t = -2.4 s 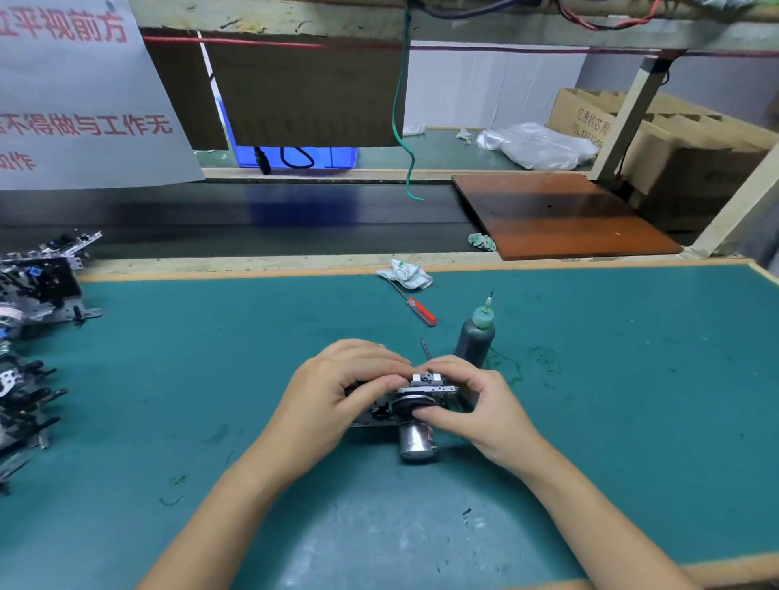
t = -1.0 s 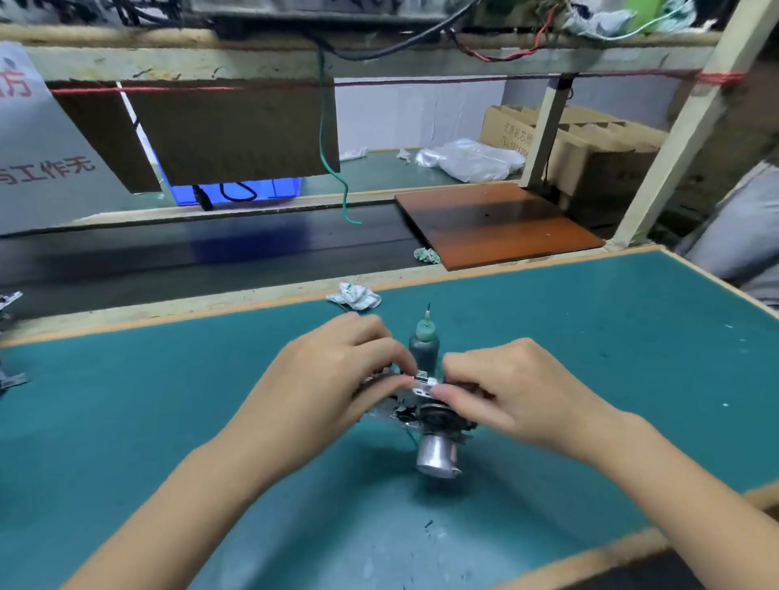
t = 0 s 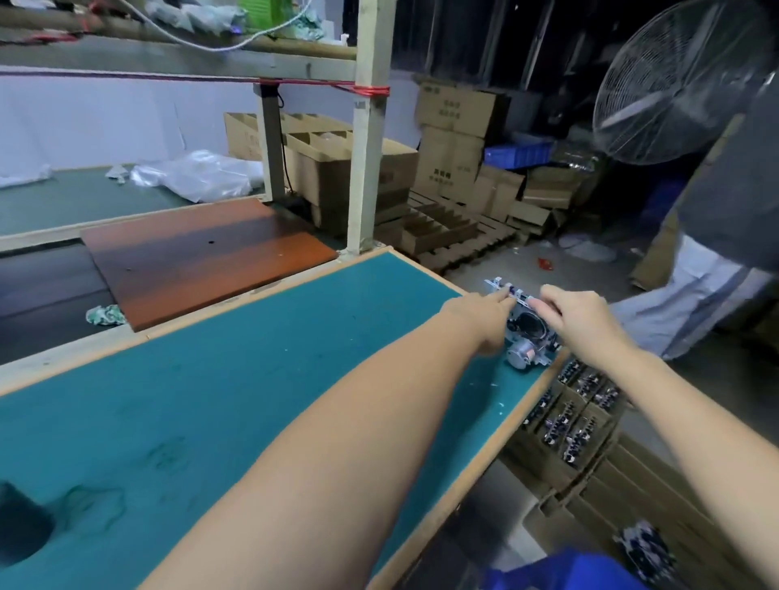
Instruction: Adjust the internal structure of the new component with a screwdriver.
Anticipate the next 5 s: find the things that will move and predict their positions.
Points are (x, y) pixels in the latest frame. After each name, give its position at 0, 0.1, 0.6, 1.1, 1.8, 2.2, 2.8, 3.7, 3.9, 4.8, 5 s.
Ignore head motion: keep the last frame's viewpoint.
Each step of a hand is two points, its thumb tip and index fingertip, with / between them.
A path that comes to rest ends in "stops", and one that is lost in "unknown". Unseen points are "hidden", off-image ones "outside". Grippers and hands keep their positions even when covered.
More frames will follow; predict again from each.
left hand: (494, 328)/(517, 285) (508, 336)/(527, 295) (509, 337)/(508, 305) outside unknown
right hand: (531, 300)/(555, 317) (541, 298)/(566, 314) (516, 294)/(536, 290) outside unknown

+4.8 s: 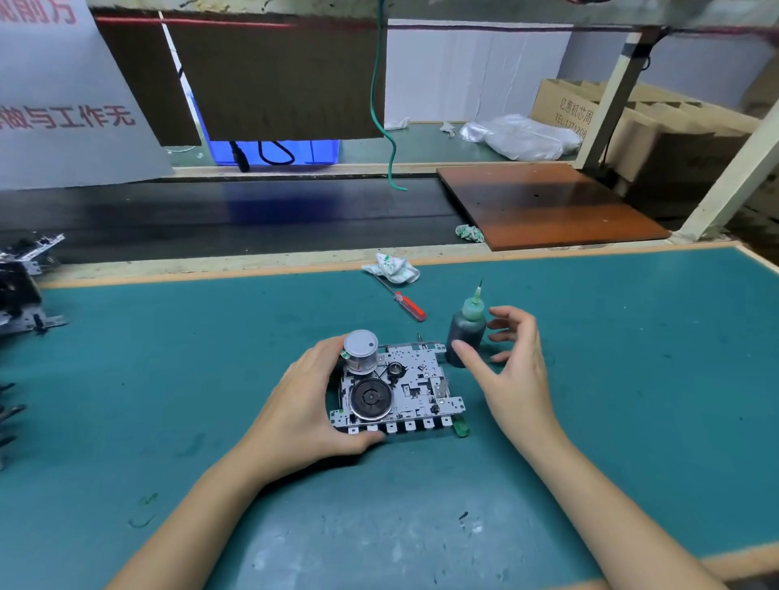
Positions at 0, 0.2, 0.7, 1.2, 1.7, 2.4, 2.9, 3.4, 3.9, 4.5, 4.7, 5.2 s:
metal cassette mechanism with motor: (396, 387) (394, 388) (384, 391) (359, 387) (338, 386) (347, 395) (346, 397) (345, 397) (344, 396) (350, 401) (362, 423) (375, 418)
dark oil bottle with green nozzle: (466, 332) (466, 332) (466, 332) (466, 332) (466, 333) (482, 326) (465, 336) (457, 339) (466, 326) (447, 329) stops
left hand: (387, 436)/(374, 343) (386, 452)/(370, 343) (382, 457)/(366, 338) (292, 314)/(412, 367) (281, 334)/(370, 345) (302, 343)/(377, 360) (303, 345)/(374, 360) (304, 343)/(374, 359) (305, 343)/(375, 360) (320, 331)/(398, 370) (363, 337)/(413, 394) (363, 499)/(298, 461)
right hand: (455, 341)/(489, 312) (462, 336)/(504, 307) (401, 457)/(389, 328) (389, 380)/(317, 389) (436, 326)/(478, 304) (477, 311)/(468, 321) (457, 314)/(459, 348) (449, 318)/(451, 350) (458, 318)/(454, 321) (470, 328)/(484, 303) (424, 445)/(414, 370) (406, 455)/(449, 434)

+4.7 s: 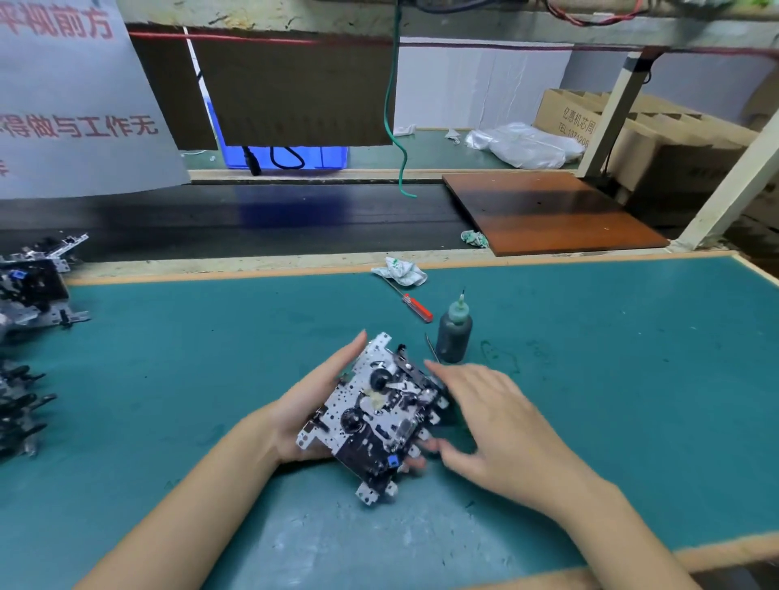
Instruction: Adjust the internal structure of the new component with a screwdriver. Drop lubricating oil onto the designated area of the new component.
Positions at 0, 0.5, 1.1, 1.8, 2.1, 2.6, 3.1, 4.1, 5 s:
metal cassette mechanism with motor: (375, 416) (387, 411) (394, 412) (395, 411) (393, 417) (394, 412) (399, 416) (388, 411) (396, 412)
left hand: (378, 335)/(423, 389) (379, 483)/(314, 450) (389, 486)/(320, 479) (373, 461)/(315, 476) (372, 475)/(313, 480) (386, 464)/(328, 475) (396, 501)/(326, 479) (378, 381)/(374, 360) (393, 382)/(422, 374)
right hand: (433, 437)/(423, 368) (417, 446)/(456, 428) (425, 445)/(461, 432) (426, 457)/(461, 428) (425, 448)/(458, 429) (418, 463)/(457, 436) (424, 450)/(462, 432) (405, 431)/(415, 384) (405, 426)/(403, 382)

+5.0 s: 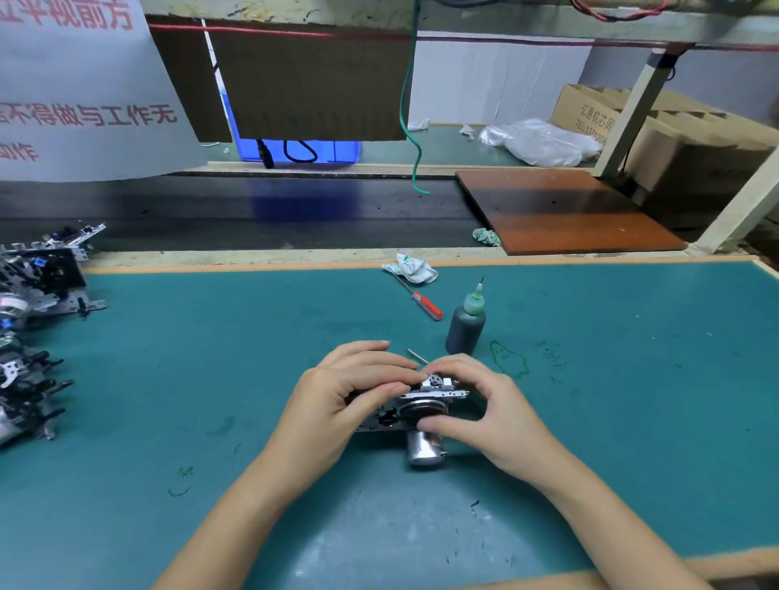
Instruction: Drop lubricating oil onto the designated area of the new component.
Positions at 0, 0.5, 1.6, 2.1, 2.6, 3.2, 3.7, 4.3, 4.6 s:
metal cassette mechanism with motor: (404, 410) (405, 412) (408, 406) (402, 410) (395, 374) (371, 404) (374, 402) (380, 413) (393, 423)
left hand: (402, 380)/(432, 374) (403, 377)/(432, 372) (404, 378)/(434, 380) (406, 369)/(435, 368) (437, 411)/(398, 380) (379, 404)/(355, 331) (359, 448)/(346, 337) (372, 446)/(336, 326) (338, 371)/(363, 380)
right hand: (412, 424)/(412, 381) (445, 427)/(450, 413) (452, 418)/(461, 417) (455, 381)/(455, 374) (441, 361)/(462, 392) (456, 380)/(437, 363) (453, 389)/(437, 385) (435, 399)/(439, 389) (446, 374)/(448, 368)

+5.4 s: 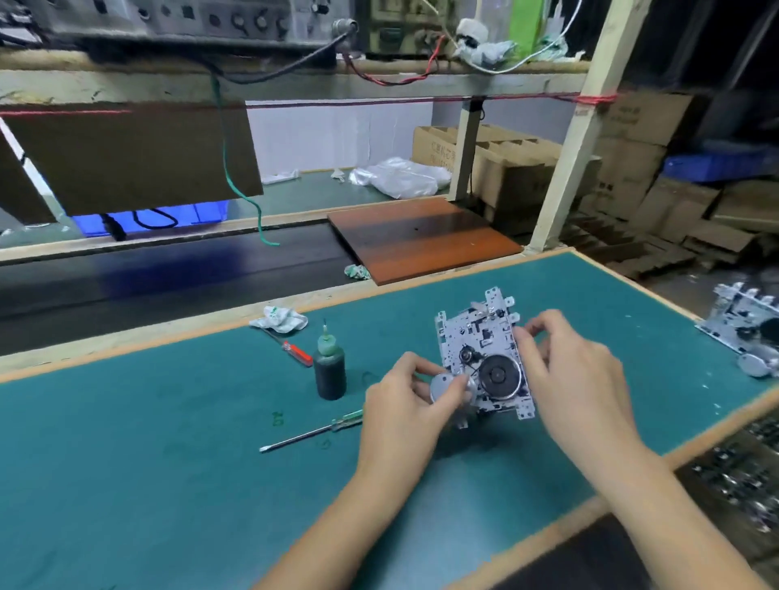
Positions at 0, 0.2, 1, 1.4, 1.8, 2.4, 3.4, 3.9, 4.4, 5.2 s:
metal cassette mechanism with motor: (484, 359) (596, 323) (745, 334) (755, 327) outside hidden hidden hidden hidden hidden
metal cassette mechanism with motor: outside outside outside outside outside outside (145, 434) (268, 460) (266, 462) (285, 478)
left hand: (465, 377)/(445, 383) (574, 350)/(552, 353) (737, 399)/(738, 353) (735, 384)/(723, 345) (461, 393)/(466, 381) outside (138, 503)/(138, 458) (195, 492)/(226, 474) (246, 537)/(214, 406) (257, 563)/(226, 413)
right hand: (514, 324)/(523, 334) (609, 292)/(631, 300) (736, 307)/(778, 314) (728, 290)/(751, 283) (480, 395)/(494, 392) outside (126, 462)/(153, 487) (333, 457)/(322, 461) (351, 422)/(328, 432) (342, 433)/(326, 447)

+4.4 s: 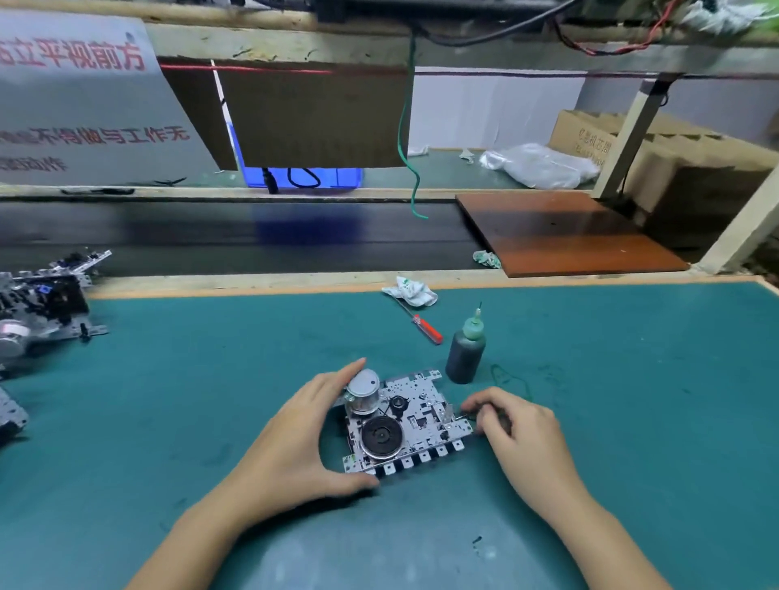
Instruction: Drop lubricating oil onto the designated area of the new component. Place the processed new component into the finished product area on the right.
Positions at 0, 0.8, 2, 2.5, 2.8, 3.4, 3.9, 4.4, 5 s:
metal cassette mechanism with motor: (404, 426) (413, 445) (405, 450) (351, 387) (357, 417) (361, 422) stops
green-handled screwdriver: (467, 414) (467, 414) (467, 414) (467, 414) (468, 445) (401, 415) stops
left hand: (385, 490)/(373, 361) (395, 517)/(385, 370) (369, 408)/(377, 378) (298, 316)/(406, 338) (327, 355)/(396, 381) (320, 364)/(398, 396) (327, 365)/(399, 398) (333, 364)/(399, 393) (334, 363)/(401, 392)
right hand: (483, 411)/(460, 414) (472, 419)/(456, 428) (419, 497)/(393, 384) (406, 399)/(403, 413) (451, 451)/(458, 437) (398, 418)/(418, 456) (399, 417)/(429, 466) (396, 419)/(451, 459) (396, 416)/(459, 448)

